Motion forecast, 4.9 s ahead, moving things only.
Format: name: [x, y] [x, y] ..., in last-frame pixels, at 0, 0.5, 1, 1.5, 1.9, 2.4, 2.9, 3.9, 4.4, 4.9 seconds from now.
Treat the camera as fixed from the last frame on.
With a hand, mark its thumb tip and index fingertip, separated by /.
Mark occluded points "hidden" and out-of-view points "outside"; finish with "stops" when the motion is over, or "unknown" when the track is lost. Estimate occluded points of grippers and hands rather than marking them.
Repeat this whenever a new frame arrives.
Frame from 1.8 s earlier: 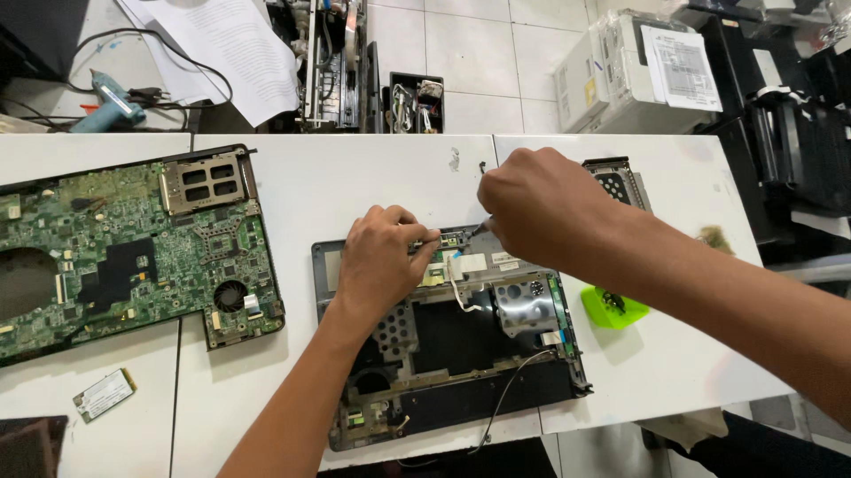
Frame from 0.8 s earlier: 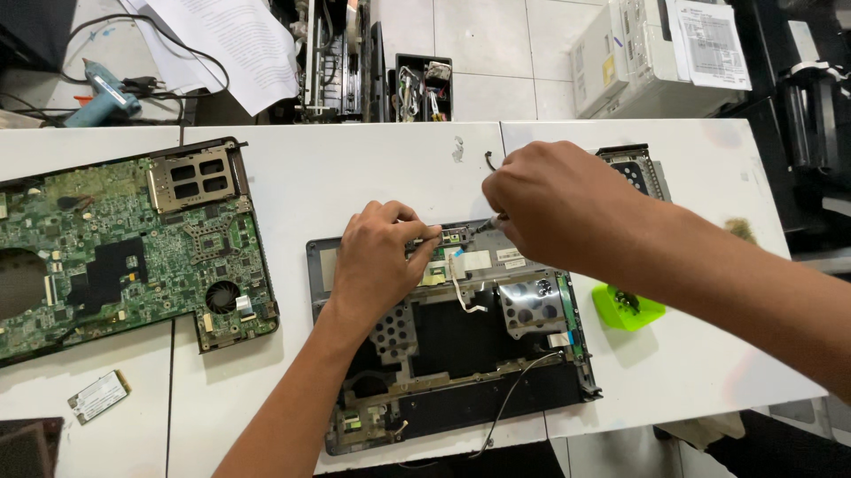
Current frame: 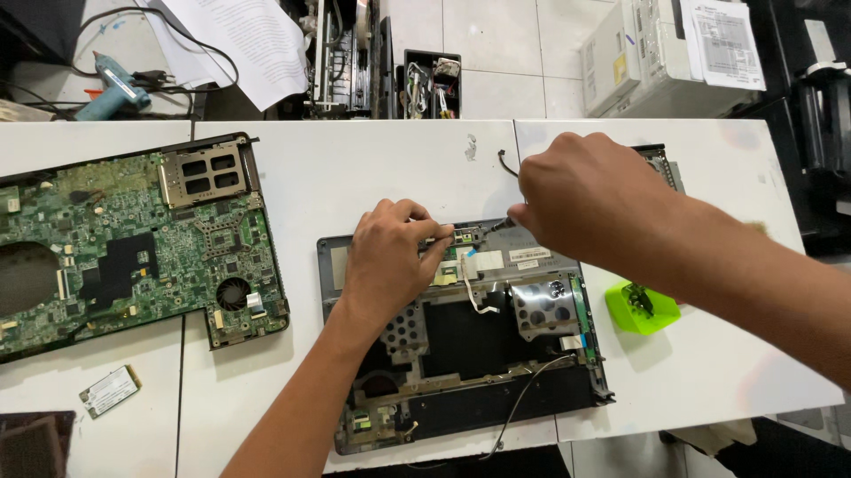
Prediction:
precision screwdriver with grey and black handle: [508, 222] [520, 215] [511, 224] [553, 214] [579, 183] [515, 174] [500, 187] stops
left hand: [444, 238]/[444, 236] [444, 238]/[444, 236] [444, 238]/[444, 237] [448, 237]/[447, 231] [390, 194]/[396, 172] [408, 239]/[405, 226] [416, 241]/[406, 229] [437, 242]/[432, 234] [435, 236]/[431, 233] [432, 232]/[426, 231]
right hand: [536, 215]/[547, 214] [522, 219]/[529, 204] [531, 221]/[542, 221] [554, 221]/[568, 213] [595, 198]/[591, 180] [525, 179]/[521, 169] [506, 196]/[509, 181] [506, 193]/[508, 182] stops

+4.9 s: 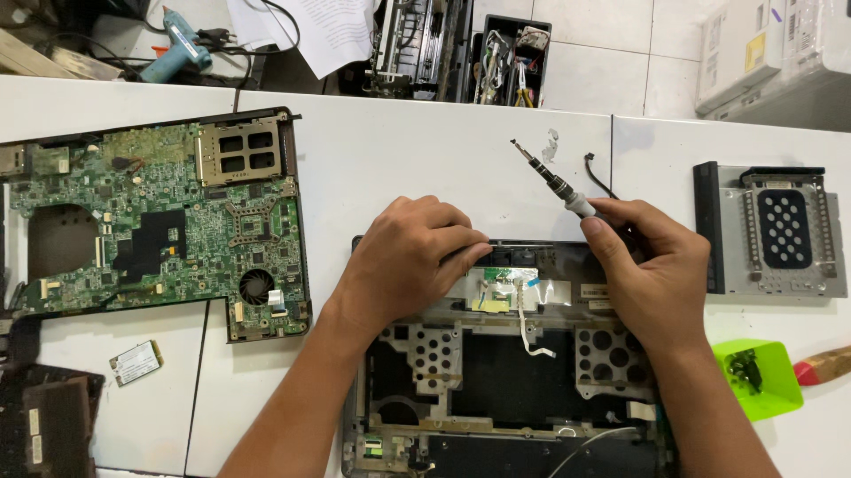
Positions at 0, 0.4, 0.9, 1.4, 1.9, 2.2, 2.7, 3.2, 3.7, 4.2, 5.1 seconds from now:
left hand: [486, 251]/[478, 247] [486, 245]/[478, 243] [485, 248]/[479, 247] [485, 249]/[477, 248] [484, 270]/[478, 256] [489, 270]/[478, 253] [483, 274]/[475, 256] [474, 260]/[480, 251] [487, 255]/[477, 259] stops

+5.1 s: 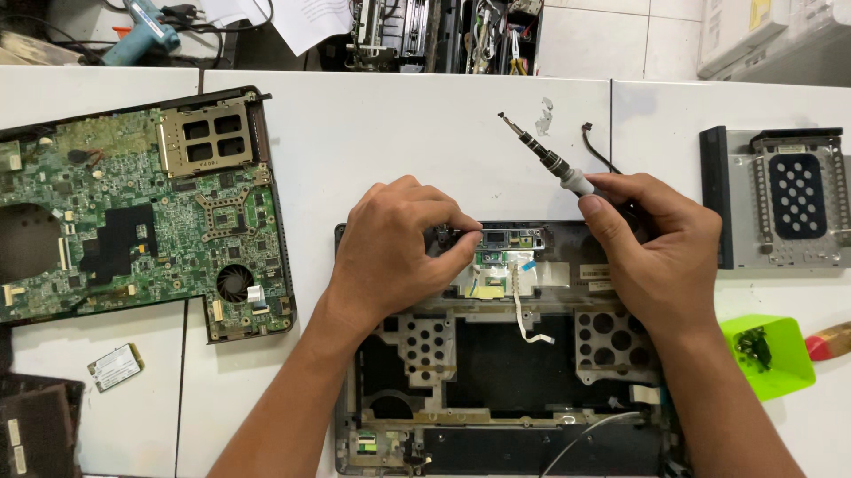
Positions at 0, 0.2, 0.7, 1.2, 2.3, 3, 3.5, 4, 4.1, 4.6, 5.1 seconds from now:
left hand: [474, 233]/[471, 239] [473, 234]/[472, 238] [478, 242]/[474, 235] [472, 248]/[476, 236] [476, 236]/[462, 245] [475, 254]/[483, 202] [457, 261]/[489, 204] [431, 228]/[471, 182] [435, 232]/[471, 187] [439, 232]/[470, 192] [455, 235]/[471, 204]

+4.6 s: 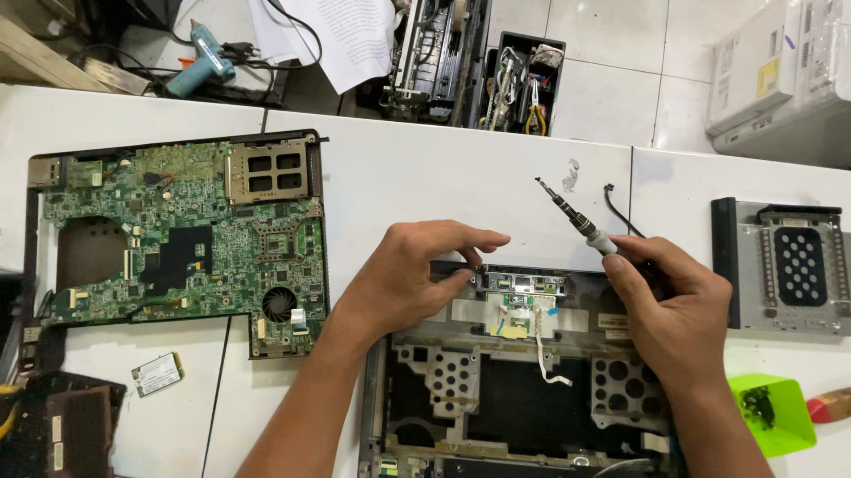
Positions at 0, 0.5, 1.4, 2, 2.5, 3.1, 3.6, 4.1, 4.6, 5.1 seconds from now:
precision screwdriver with grey and black handle: [601, 243] [602, 245] [579, 277] [575, 280] [579, 287] [585, 296] [592, 303] [629, 291] [634, 284] [635, 284]
left hand: [471, 274]/[504, 241] [486, 277]/[504, 251] [495, 252]/[500, 241] [493, 255]/[493, 242] [491, 266]/[492, 255] [495, 275]/[496, 263] [502, 286]/[507, 273] [531, 292]/[537, 271] [530, 306]/[543, 287] [526, 297]/[529, 289]
right hand: [611, 257]/[610, 244] [611, 259]/[610, 244] [587, 287]/[587, 266] [581, 289]/[580, 267] [584, 299]/[596, 280] [593, 312]/[601, 282] [599, 312]/[604, 290] [637, 301]/[643, 281] [640, 292]/[647, 273] [641, 296]/[649, 274]

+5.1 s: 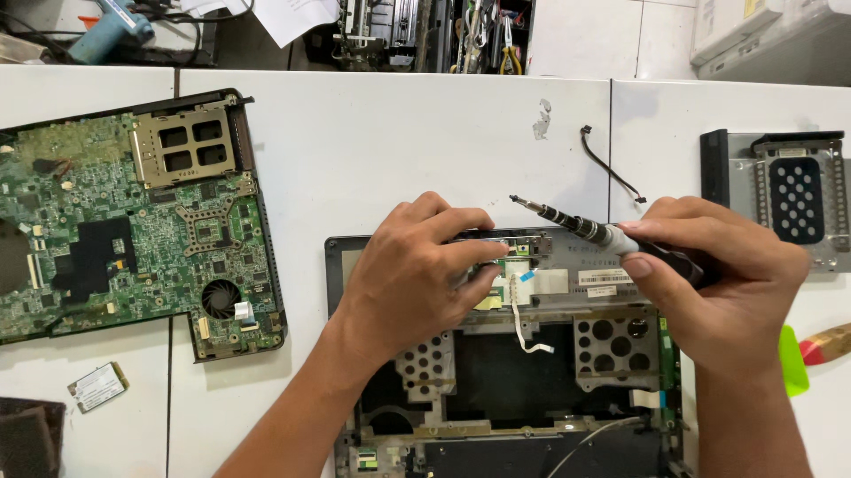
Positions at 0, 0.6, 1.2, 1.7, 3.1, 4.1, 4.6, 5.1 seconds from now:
precision screwdriver with grey and black handle: [618, 240] [612, 244] [609, 242] [710, 284] [658, 252] [648, 245] [629, 237] [607, 241]
left hand: [498, 265]/[501, 256] [500, 260]/[499, 255] [496, 256]/[503, 242] stops
right hand: [625, 253]/[633, 227] [617, 257]/[624, 233] [615, 251]/[624, 231] [729, 294]/[729, 270] [676, 277]/[673, 236] [661, 253]/[656, 231] [635, 249]/[656, 227] [636, 250]/[635, 236]

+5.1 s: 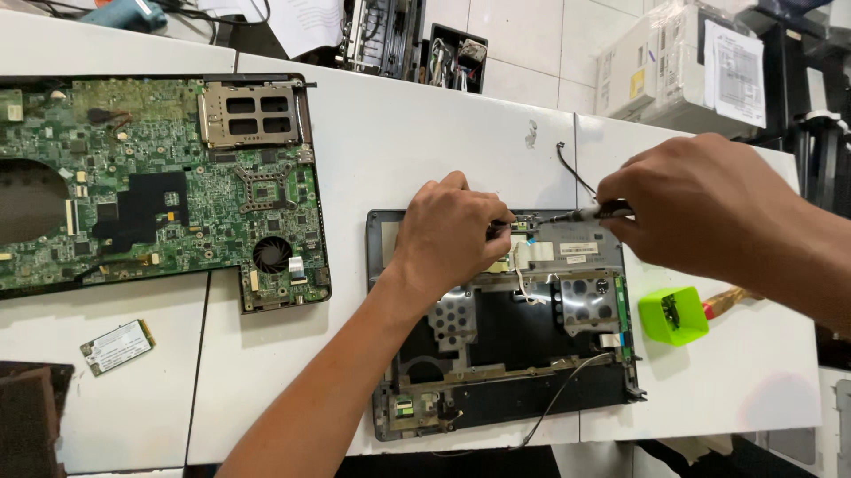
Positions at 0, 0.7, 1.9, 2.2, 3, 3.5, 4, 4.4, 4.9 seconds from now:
right hand: [612, 215]/[608, 210] [588, 217]/[627, 228] [581, 231]/[624, 223] [589, 257]/[611, 222] [596, 209]/[626, 228] [605, 222]/[601, 218] [576, 215]/[604, 210] [607, 247]/[591, 210] [619, 210]/[622, 230]

